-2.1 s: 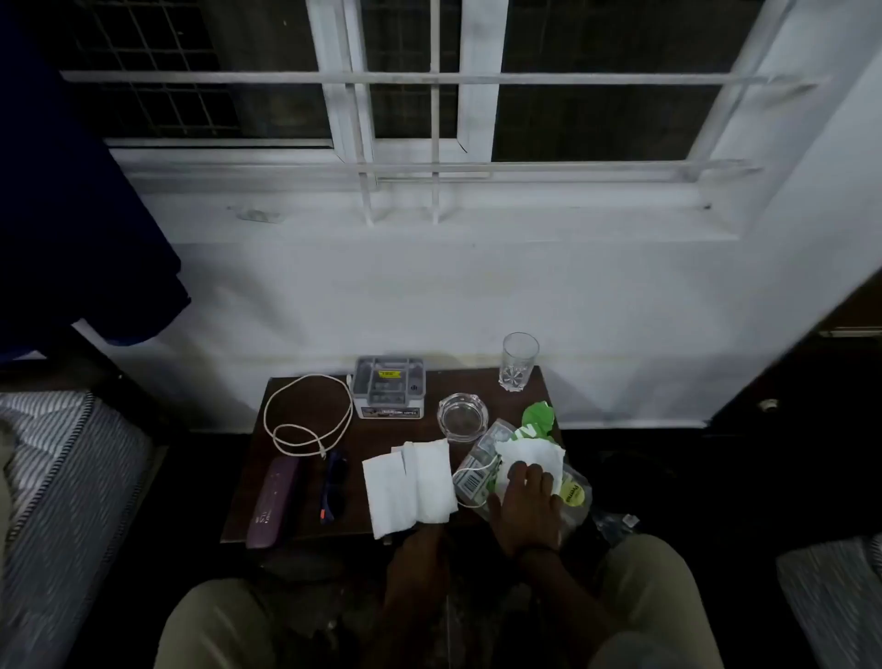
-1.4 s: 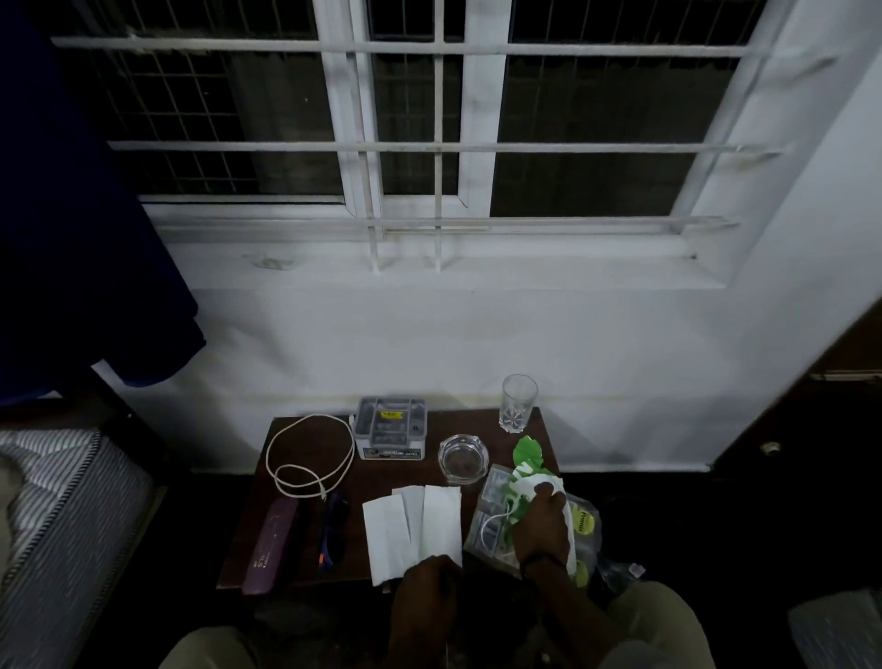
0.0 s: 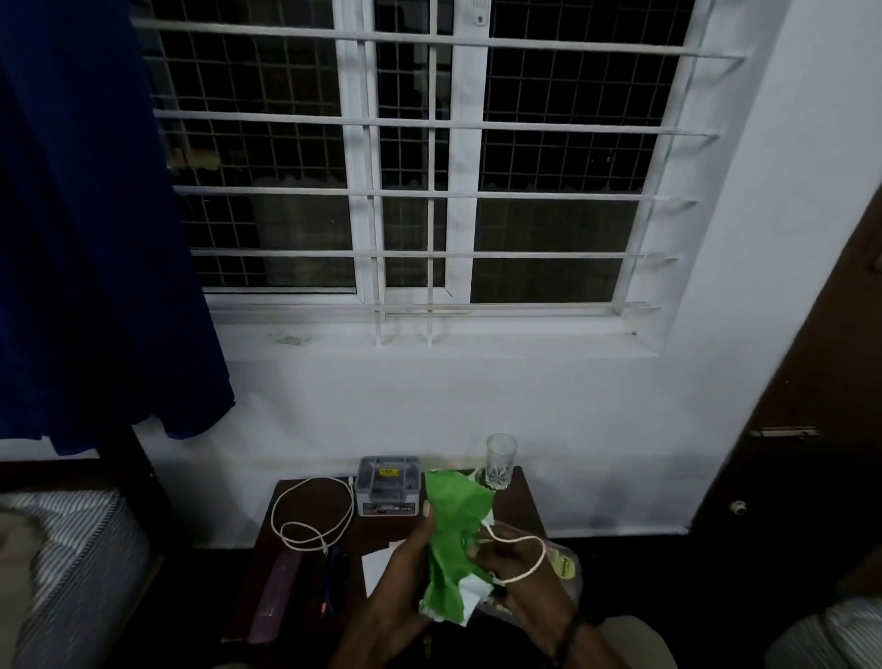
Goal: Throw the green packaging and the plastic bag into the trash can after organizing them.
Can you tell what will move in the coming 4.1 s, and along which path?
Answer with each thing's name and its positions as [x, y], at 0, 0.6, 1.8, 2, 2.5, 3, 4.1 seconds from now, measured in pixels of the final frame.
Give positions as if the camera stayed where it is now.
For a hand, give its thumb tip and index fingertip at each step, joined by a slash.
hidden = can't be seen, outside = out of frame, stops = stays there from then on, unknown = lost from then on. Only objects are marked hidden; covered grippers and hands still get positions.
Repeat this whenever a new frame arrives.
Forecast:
green and white paper packaging: [455, 543] [439, 562] [460, 587] [472, 580] [481, 589] [479, 584] [456, 581]
clear plastic bag with yellow labels: [537, 568] [537, 568] [537, 568] [537, 568] [519, 570] [519, 567] [467, 508]
left hand: [441, 500]/[478, 515] [454, 569]/[440, 548] [446, 594]/[454, 579] [456, 586]/[462, 567] [456, 594]/[466, 580] [454, 592]/[462, 574] [426, 521]/[448, 537]
right hand: [457, 555]/[460, 539] [445, 570]/[456, 545] [472, 571]/[471, 561] [519, 565]/[494, 550] [517, 555]/[532, 531] [525, 545]/[534, 539] [494, 500]/[488, 493]

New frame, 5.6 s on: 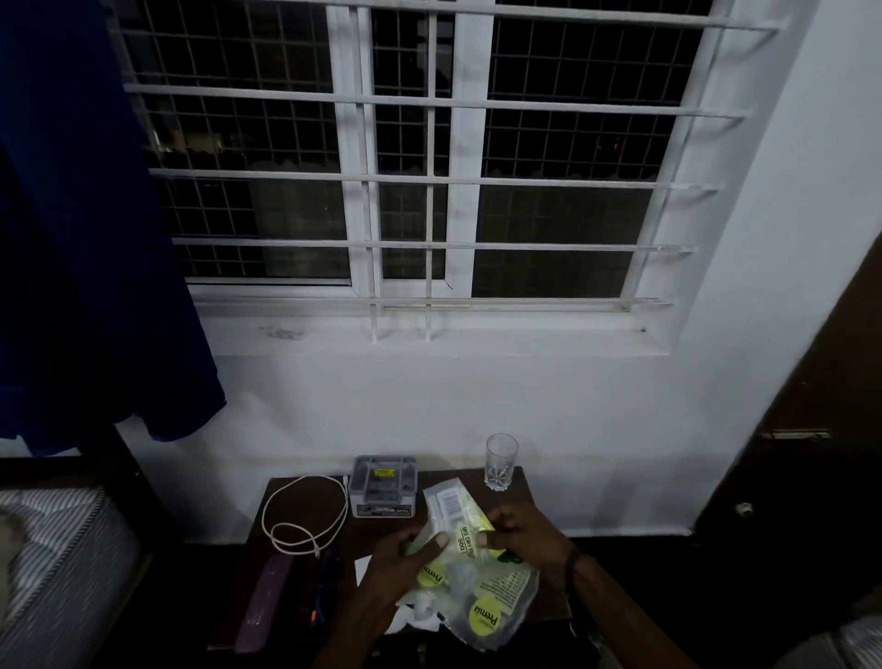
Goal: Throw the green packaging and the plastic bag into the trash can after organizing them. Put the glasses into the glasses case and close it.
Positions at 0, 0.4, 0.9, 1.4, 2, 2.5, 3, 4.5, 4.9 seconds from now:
green and white paper packaging: [420, 604] [418, 567] [414, 517] [459, 528] [523, 548] [631, 551] [640, 553] [601, 626] [601, 626]
clear plastic bag with yellow labels: [474, 566] [479, 534] [505, 533] [484, 563] [554, 527] [597, 505] [616, 513] [625, 640] [625, 640]
left hand: [447, 539]/[444, 531] [426, 562]/[421, 551] [391, 523]/[382, 509] [445, 523]/[438, 508] [508, 535]/[493, 505] [618, 539]/[595, 487] [626, 538]/[606, 487] [514, 528]/[523, 523] [415, 530]/[423, 527]
right hand: [476, 542]/[482, 539] [501, 521]/[494, 500] [541, 534]/[519, 523] [485, 507]/[477, 496] [529, 536]/[529, 518] [634, 544]/[640, 531] [645, 547]/[653, 538] [569, 532]/[569, 530] [483, 520]/[479, 521]

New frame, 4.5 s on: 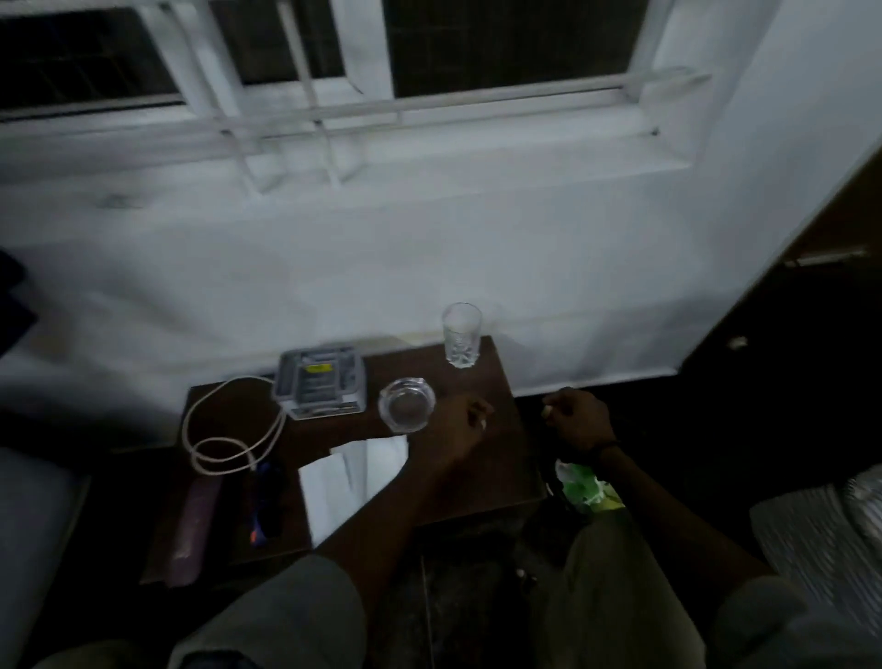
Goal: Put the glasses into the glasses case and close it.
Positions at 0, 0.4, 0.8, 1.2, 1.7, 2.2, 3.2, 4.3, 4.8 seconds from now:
purple glasses case: [193, 530] [193, 530] [193, 530] [193, 530] [191, 498] [169, 508] [278, 477] [296, 480] [290, 486]
left hand: [477, 421]/[488, 412] [351, 443]/[362, 436] [248, 478]/[263, 463] [174, 499]/[172, 504] [208, 529]/[172, 515] [201, 521]/[156, 521] [286, 485]/[290, 463] [293, 472]/[289, 471] [277, 453]/[299, 455]
right hand: [545, 414]/[546, 409] [437, 419]/[433, 420] [345, 450]/[333, 451] [248, 506]/[242, 502] [216, 525]/[219, 519] [203, 528]/[206, 516] [277, 465]/[278, 471] [303, 467]/[294, 473] [281, 484]/[283, 479]

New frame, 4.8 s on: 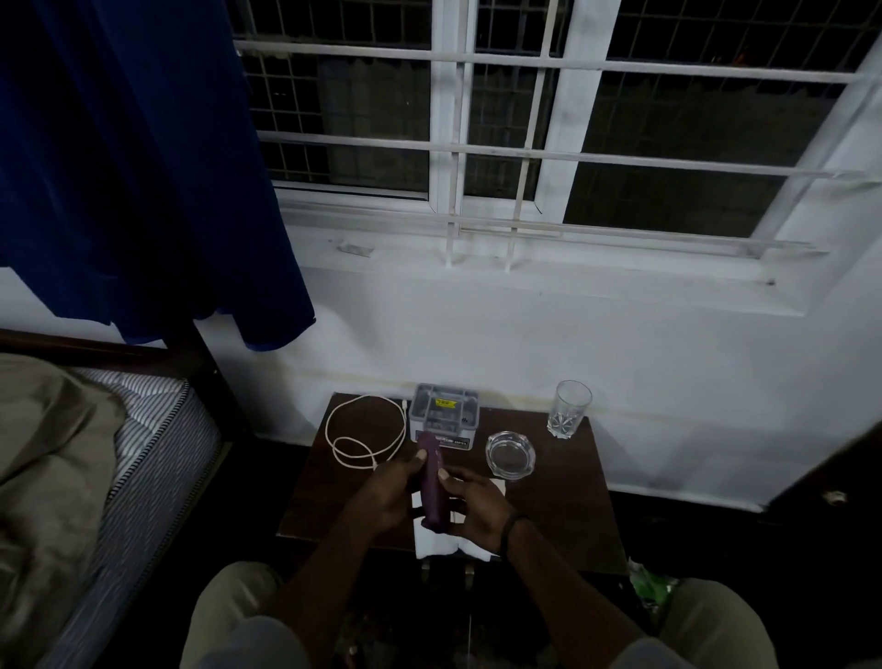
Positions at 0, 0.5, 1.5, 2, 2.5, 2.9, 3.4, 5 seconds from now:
purple glasses case: [433, 483] [433, 496] [381, 493] [306, 472] [291, 478] [294, 478] [313, 487] [467, 486]
dark blue glasses: [368, 493] [368, 493] [368, 493] [368, 493] [366, 483] [366, 475] [388, 474] [455, 486]
left hand: [428, 454]/[437, 462] [442, 474]/[439, 475] [358, 481]/[374, 485] [285, 469]/[299, 464] [274, 484]/[288, 477] [277, 488]/[295, 480] [297, 491]/[312, 486] [440, 461]/[453, 467]
right hand: [433, 477]/[429, 476] [431, 476]/[427, 481] [415, 476]/[404, 478] [396, 490]/[389, 500] [365, 498]/[384, 502] [359, 500]/[385, 488] [392, 490]/[401, 492] [473, 463]/[467, 460]

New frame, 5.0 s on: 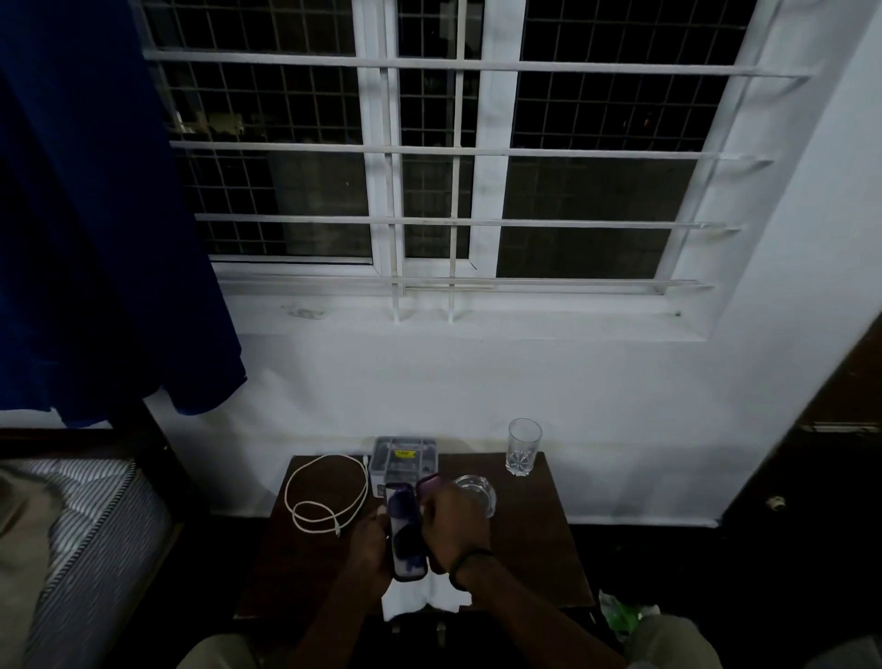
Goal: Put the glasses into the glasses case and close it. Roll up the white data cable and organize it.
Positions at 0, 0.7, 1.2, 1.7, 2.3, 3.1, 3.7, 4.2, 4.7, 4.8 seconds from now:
purple glasses case: [413, 528] [412, 520] [405, 516] [400, 526] [331, 552] [280, 572] [284, 572] [280, 565] [277, 587] [277, 587]
left hand: [398, 511]/[411, 516] [403, 508]/[411, 500] [410, 511]/[410, 502] [414, 520]/[415, 520] [322, 559]/[327, 558] [268, 572]/[259, 568] [278, 574]/[262, 561] [261, 556]/[255, 544] [335, 594]/[333, 581] [335, 599]/[340, 576]
right hand: [428, 508]/[422, 506] [404, 524]/[404, 518] [412, 551]/[416, 495] [405, 566]/[408, 516] [312, 580]/[318, 547] [250, 603]/[258, 585] [259, 596]/[266, 581] [310, 557]/[307, 547] [324, 526]/[336, 505] [325, 520]/[339, 499]

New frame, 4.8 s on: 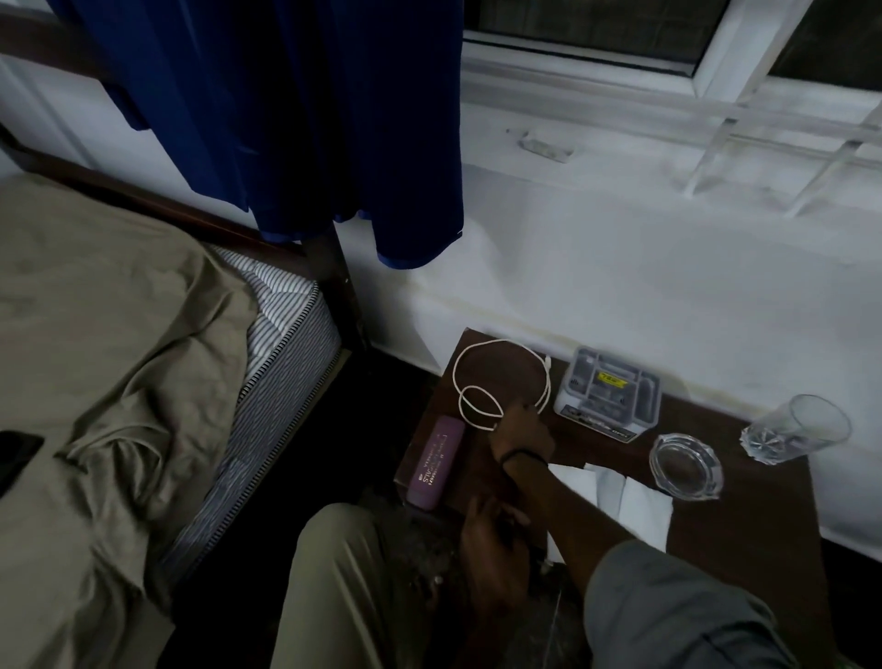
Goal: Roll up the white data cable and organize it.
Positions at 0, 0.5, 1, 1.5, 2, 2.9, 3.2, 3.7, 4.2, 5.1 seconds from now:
white data cable: [500, 383] [498, 386] [497, 385] [491, 379] [487, 340] outside outside hidden hidden hidden
left hand: [507, 529]/[518, 509] [497, 513]/[511, 498] [489, 522]/[506, 505] [493, 482]/[498, 465] [478, 403]/[485, 379] outside outside unknown
right hand: [500, 424]/[518, 405] [490, 426]/[513, 409] [500, 415]/[502, 403] [519, 365]/[526, 356] [576, 299]/[570, 265] outside outside unknown

